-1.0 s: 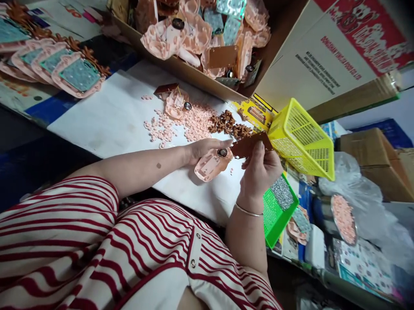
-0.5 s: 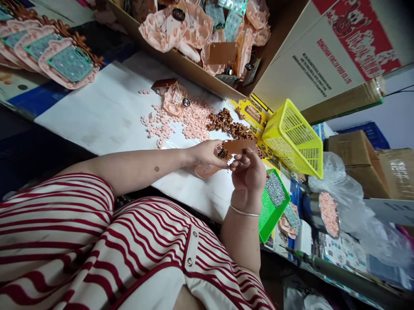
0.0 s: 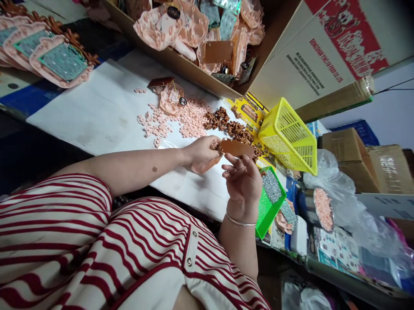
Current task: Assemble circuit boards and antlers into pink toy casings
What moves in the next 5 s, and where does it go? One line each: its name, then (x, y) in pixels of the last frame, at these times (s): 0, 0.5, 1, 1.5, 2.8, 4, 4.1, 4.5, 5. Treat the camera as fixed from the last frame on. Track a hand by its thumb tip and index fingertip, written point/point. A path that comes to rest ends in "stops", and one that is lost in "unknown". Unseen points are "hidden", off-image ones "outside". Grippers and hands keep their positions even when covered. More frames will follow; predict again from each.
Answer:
pink toy casing: (207, 163) (205, 170) (204, 167) hidden (209, 166) (213, 159) stops
green and brown circuit board: (237, 149) (232, 157) (238, 162) (242, 157) (236, 156) (221, 161) stops
left hand: (223, 157)/(225, 150) (224, 168)/(227, 163) (223, 163)/(221, 160) unknown
right hand: (241, 156)/(237, 157) (233, 167)/(249, 153) (239, 165)/(242, 165) (252, 152)/(255, 152) (245, 156)/(243, 158) (219, 171)/(216, 163) (219, 172)/(216, 164) stops

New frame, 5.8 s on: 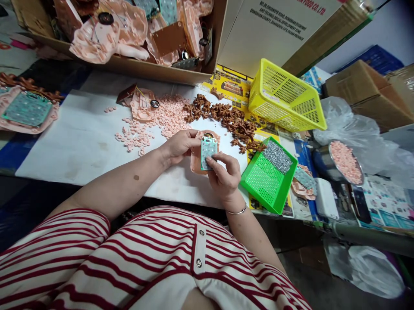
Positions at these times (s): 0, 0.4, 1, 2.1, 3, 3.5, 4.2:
pink toy casing: (202, 152) (203, 153) (201, 152) (202, 150) (203, 152) (204, 148) (237, 186)
green and brown circuit board: (209, 153) (209, 154) (206, 152) (204, 148) (204, 152) (204, 147) (237, 185)
gray electric screwdriver: (379, 235) (379, 235) (379, 235) (379, 235) (379, 235) (379, 235) outside
left hand: (207, 146)/(209, 141) (205, 147)/(205, 144) (211, 147)/(210, 144) (212, 149)/(211, 143) (219, 152)/(217, 144) (218, 145)/(215, 141) (253, 186)/(245, 178)
right hand: (210, 165)/(204, 159) (211, 164)/(205, 157) (204, 166)/(202, 155) (196, 166)/(196, 155) (209, 153)/(210, 148) (229, 171)/(241, 154) (396, 218)/(377, 199)

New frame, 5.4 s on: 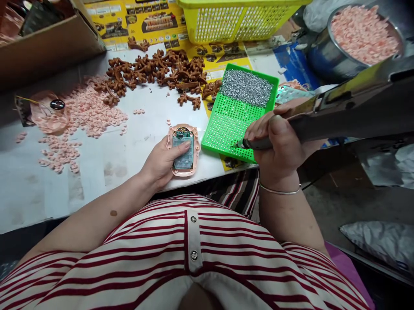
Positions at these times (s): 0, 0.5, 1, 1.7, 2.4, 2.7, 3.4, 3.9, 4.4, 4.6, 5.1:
pink toy casing: (184, 152) (186, 173) (187, 173) (189, 172) (185, 164) (186, 163) (180, 158) stops
green and brown circuit board: (183, 152) (186, 173) (188, 172) (189, 171) (185, 164) (186, 163) (180, 158) stops
gray electric screwdriver: (343, 116) hidden hidden hidden (324, 139) (338, 139) (332, 143) hidden hidden hidden hidden
left hand: (196, 143)/(192, 136) (201, 169)/(200, 159) (201, 169)/(197, 163) (201, 170)/(197, 164) (198, 160)/(194, 151) (199, 158)/(195, 148) (193, 150)/(186, 142) (190, 148)/(185, 144) stops
right hand: (269, 121)/(272, 114) (319, 126)/(309, 115) (214, 146)/(224, 124) (181, 132)/(197, 141) (310, 105)/(303, 108) (285, 122)/(292, 118) (293, 126)/(294, 122) (243, 188)/(239, 175) (224, 181)/(224, 173) (222, 187)/(226, 173) (216, 181)/(224, 169)

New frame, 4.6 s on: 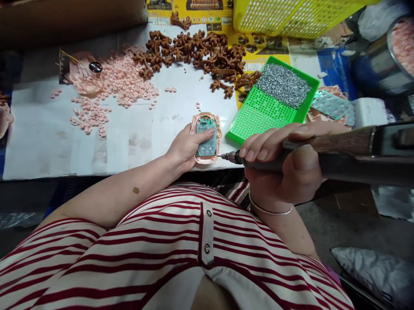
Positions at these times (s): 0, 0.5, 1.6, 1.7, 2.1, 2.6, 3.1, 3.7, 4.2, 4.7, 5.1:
pink toy casing: (206, 139) (207, 139) (208, 140) (207, 139) (205, 138) (194, 137) stops
green and brown circuit board: (206, 139) (207, 139) (208, 140) (207, 139) (205, 138) (195, 138) stops
gray electric screwdriver: (340, 158) (335, 155) (332, 148) (331, 147) (365, 144) (360, 160) hidden (332, 159) (332, 155) (339, 157) (333, 150)
left hand: (218, 130)/(214, 127) (220, 131)/(215, 127) (221, 132)/(214, 127) (221, 132)/(215, 128) (218, 130)/(213, 126) (207, 129)/(203, 120) (206, 127)/(200, 121) stops
right hand: (297, 148)/(290, 142) (292, 142)/(292, 137) (257, 139)/(264, 134) (259, 138)/(267, 133) unknown

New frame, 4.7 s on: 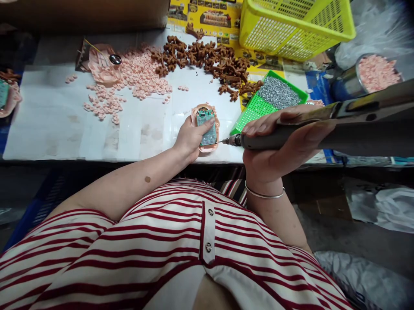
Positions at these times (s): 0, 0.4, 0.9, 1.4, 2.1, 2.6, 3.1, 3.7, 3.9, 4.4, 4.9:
pink toy casing: (206, 128) (206, 128) (206, 128) (206, 128) (228, 169) (230, 168) (229, 166) (205, 132) stops
gray electric screwdriver: (340, 126) (335, 122) (334, 121) (337, 125) (371, 135) (391, 147) (377, 145) (359, 141) (347, 142) (335, 145) (335, 142)
left hand: (216, 118)/(208, 116) (218, 118)/(210, 115) (218, 118)/(211, 116) (218, 117)/(212, 115) (211, 166)/(235, 161) (218, 169)/(240, 158) (220, 170)/(237, 160) (218, 125)/(213, 122) stops
right hand: (326, 120)/(277, 120) (315, 114)/(276, 117) (324, 106)/(276, 123) (358, 105)/(290, 111) outside/(390, 103) outside/(405, 117) unknown

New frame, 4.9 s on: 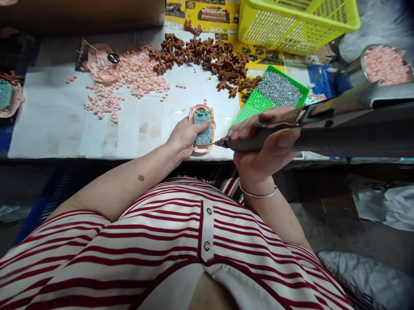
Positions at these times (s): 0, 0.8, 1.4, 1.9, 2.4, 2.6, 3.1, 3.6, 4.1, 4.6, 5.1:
pink toy casing: (202, 129) (203, 129) (204, 129) (200, 129) (200, 130) (200, 130) (201, 129) (211, 145) (219, 161) (218, 162) (211, 141)
green and brown circuit board: (202, 129) (203, 129) (203, 130) (201, 130) (201, 131) (200, 130) (202, 129) (209, 149) (217, 166) (216, 166) (210, 145)
gray electric screwdriver: (327, 133) (327, 122) (338, 92) (305, 80) (311, 85) (313, 83) (371, 105) (401, 128) outside outside hidden
left hand: (213, 121)/(209, 119) (215, 122)/(211, 121) (218, 122)/(211, 121) (215, 122)/(210, 118) (214, 122)/(210, 117) (213, 121)/(210, 117) (213, 120)/(210, 118) (216, 158)/(220, 142) (219, 175)/(234, 156) (216, 172)/(233, 156) (217, 154)/(223, 143)
right hand: (281, 135)/(260, 119) (262, 130)/(245, 131) (252, 116)/(246, 107) (275, 106)/(235, 109) (392, 76)/(263, 87) (365, 87)/(262, 90) (271, 112)/(262, 109) unknown

